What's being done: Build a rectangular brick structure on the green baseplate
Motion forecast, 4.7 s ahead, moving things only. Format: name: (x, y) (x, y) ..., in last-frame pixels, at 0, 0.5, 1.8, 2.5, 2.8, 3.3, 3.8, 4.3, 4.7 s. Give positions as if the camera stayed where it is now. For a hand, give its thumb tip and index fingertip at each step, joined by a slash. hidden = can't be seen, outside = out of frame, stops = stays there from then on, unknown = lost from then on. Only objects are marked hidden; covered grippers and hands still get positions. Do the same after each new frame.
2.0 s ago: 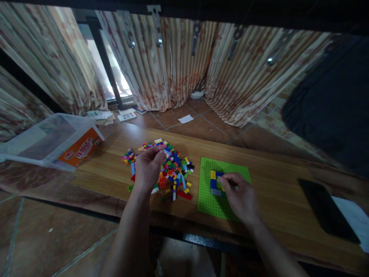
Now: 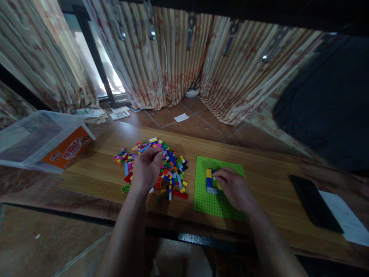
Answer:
left hand: (165, 154)/(166, 152) (165, 154)/(165, 151) (163, 155)/(166, 151) (165, 156)/(167, 154) (163, 155)/(165, 153) (159, 154)/(160, 152) (152, 151)/(153, 147) (138, 146)/(140, 143) (127, 145)/(132, 143)
right hand: (218, 176)/(213, 178) (215, 176)/(210, 169) (215, 172)/(216, 167) (214, 172)/(215, 167) (230, 162)/(226, 162) (218, 168)/(214, 167) (216, 172)/(214, 170) (192, 188)/(187, 186) (179, 191)/(175, 188)

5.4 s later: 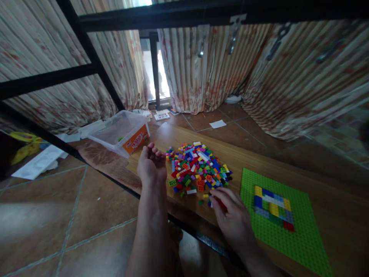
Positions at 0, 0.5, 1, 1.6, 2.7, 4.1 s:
lime green brick: (172, 182) (172, 182) (172, 183) (190, 177) (271, 198) (268, 198)
left hand: (147, 148)/(152, 146) (147, 148)/(151, 146) (144, 148)/(148, 146) (147, 146)/(149, 146) (170, 145)/(173, 143) (170, 146)/(173, 144)
right hand: (213, 198)/(209, 193) (208, 201)/(204, 197) (172, 187)/(170, 184) (191, 180)/(188, 178) (276, 201)/(273, 195) (271, 200)/(266, 198)

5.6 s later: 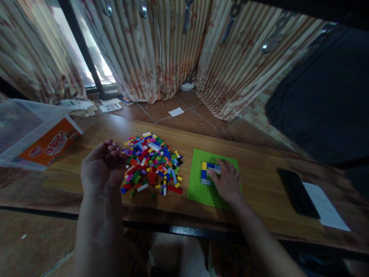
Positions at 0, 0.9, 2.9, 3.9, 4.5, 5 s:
left hand: (110, 147)/(110, 144) (106, 147)/(105, 144) (104, 145)/(101, 144) (94, 146)/(95, 146) stops
right hand: (210, 170)/(218, 161) (203, 180)/(209, 163) (222, 166)/(226, 156) (164, 207)/(155, 196) (133, 228)/(119, 207) (140, 213)/(136, 200)

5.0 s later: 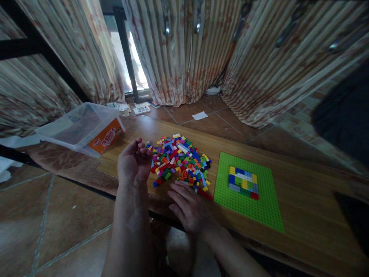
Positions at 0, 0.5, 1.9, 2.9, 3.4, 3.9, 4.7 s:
small red brick: hidden hidden hidden (189, 164) (219, 175) (241, 182) (238, 182)
left hand: (138, 142)/(140, 140) (138, 143)/(140, 140) (152, 175)/(159, 169) (189, 163)/(188, 171) (221, 174)/(216, 182) (233, 183)/(232, 185) (231, 182)/(228, 187)
right hand: (171, 206)/(166, 193) (178, 208)/(173, 204) (190, 200)/(183, 195) (207, 185)/(201, 175) (217, 178)/(214, 170) (239, 184)/(238, 180) (240, 182)/(237, 180)

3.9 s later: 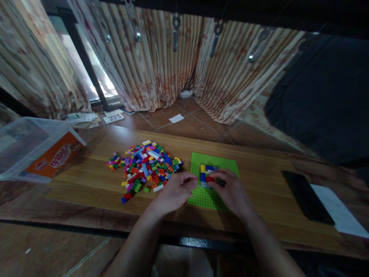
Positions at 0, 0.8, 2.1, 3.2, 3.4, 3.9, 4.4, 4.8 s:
left hand: (199, 183)/(201, 185) (199, 183)/(199, 187) (208, 191)/(208, 185) (207, 190)/(209, 187) (207, 189)/(209, 186) stops

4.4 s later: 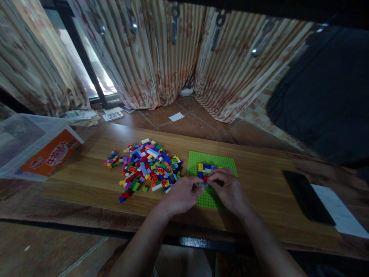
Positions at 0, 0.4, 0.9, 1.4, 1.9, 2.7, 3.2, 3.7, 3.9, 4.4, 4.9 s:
left hand: (204, 188)/(206, 184) (204, 187)/(206, 185) (204, 186)/(208, 179) (204, 187)/(206, 178) (204, 188)/(207, 179) (204, 191)/(206, 184) (203, 183)/(205, 176) (210, 173)/(213, 174) (212, 175)/(213, 175) (198, 175)/(201, 175) (199, 178)/(205, 176)
right hand: (207, 180)/(207, 183) (208, 180)/(207, 184) (207, 181)/(206, 181) (208, 181)/(204, 181) (208, 181)/(204, 181) (209, 182)/(203, 182) (215, 176)/(212, 173) (216, 178)/(213, 174) (213, 180)/(211, 174) (213, 181)/(211, 178) (208, 182)/(207, 181)

